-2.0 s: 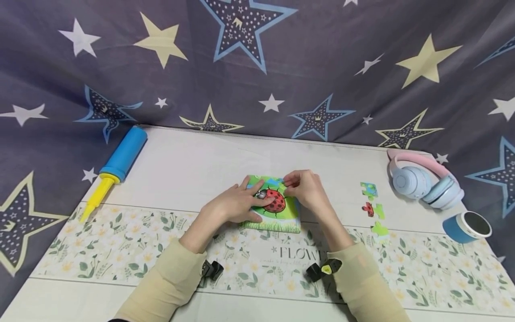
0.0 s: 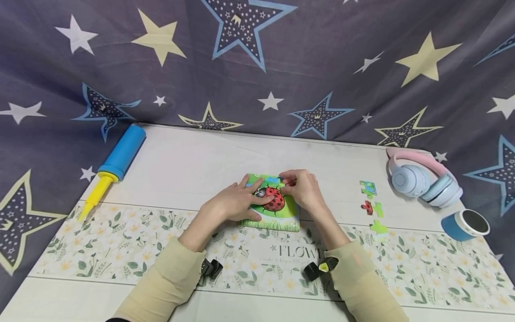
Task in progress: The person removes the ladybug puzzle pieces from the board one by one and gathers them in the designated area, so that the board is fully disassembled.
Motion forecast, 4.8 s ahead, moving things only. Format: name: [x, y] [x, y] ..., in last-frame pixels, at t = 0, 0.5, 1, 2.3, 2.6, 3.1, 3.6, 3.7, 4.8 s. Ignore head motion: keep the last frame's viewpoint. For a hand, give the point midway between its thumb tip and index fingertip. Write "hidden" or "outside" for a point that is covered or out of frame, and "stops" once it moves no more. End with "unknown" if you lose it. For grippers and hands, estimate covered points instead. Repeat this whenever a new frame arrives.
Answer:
blue, green and red puzzle piece: [273, 182] [274, 181] [285, 183] [342, 182] stops
right hand: [275, 183] [277, 183] [288, 182] [345, 184] [345, 184] [344, 184] [342, 173] [336, 169] [276, 179]

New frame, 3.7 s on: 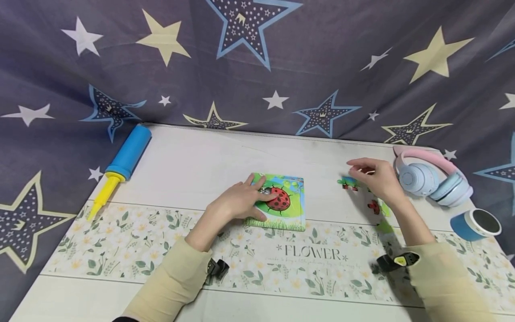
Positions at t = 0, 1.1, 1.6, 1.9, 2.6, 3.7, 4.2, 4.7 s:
right hand: [342, 168] [281, 178] [274, 187] [272, 191] [271, 196] stops

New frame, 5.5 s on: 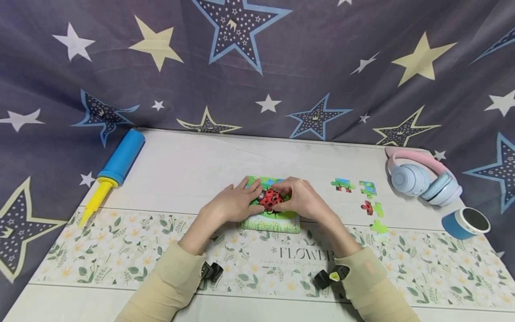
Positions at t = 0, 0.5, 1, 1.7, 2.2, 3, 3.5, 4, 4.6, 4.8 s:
red black-spotted puzzle piece: [270, 199] [270, 199] [269, 199] [269, 199] [269, 198] [269, 197] [275, 193] [312, 193] [340, 200] [345, 200]
left hand: [258, 197] [257, 196] [257, 197] [256, 202] [254, 210] stops
right hand: [266, 196] [266, 197] [265, 195] [266, 196] [265, 195] [265, 191] [276, 189] [312, 190] [339, 199] [342, 200]

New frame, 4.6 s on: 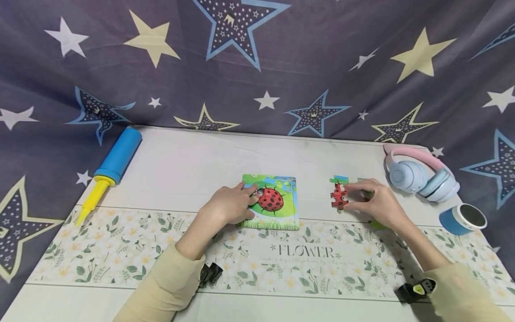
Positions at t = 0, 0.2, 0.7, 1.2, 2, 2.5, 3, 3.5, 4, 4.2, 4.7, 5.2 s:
right hand: [337, 196] [340, 198] [342, 200] [336, 186] [277, 187] [268, 203] [266, 212] stops

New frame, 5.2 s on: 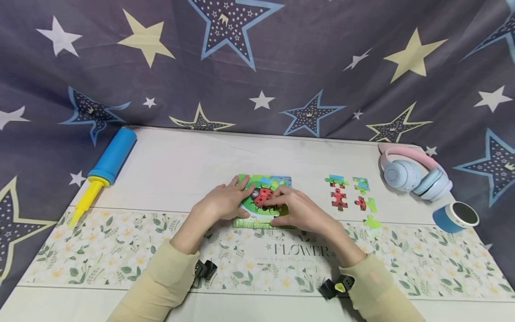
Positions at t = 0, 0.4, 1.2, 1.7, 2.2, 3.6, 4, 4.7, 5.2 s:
green and white edge puzzle piece: [268, 212] [276, 209] [330, 212] [344, 220] stops
right hand: [260, 213] [272, 209] [326, 213] [339, 221] [340, 223] [289, 164] [259, 167] [249, 185] [248, 183]

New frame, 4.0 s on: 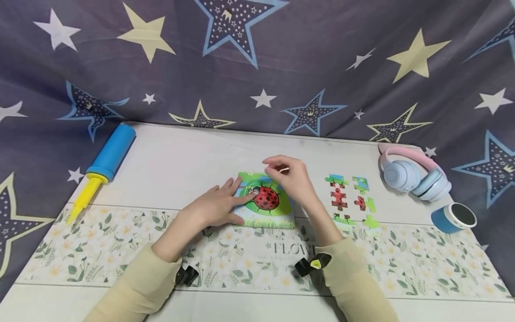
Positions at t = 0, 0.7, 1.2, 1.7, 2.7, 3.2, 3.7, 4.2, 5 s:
green corner puzzle piece with ladybug eye: [249, 181] [249, 180] [248, 181] [248, 181] [249, 182] [248, 182] [252, 179] [277, 175] [311, 176]
right hand: [260, 166] [250, 184] [248, 181] [249, 182] [249, 182] [249, 182] [252, 178] [276, 176] [310, 175]

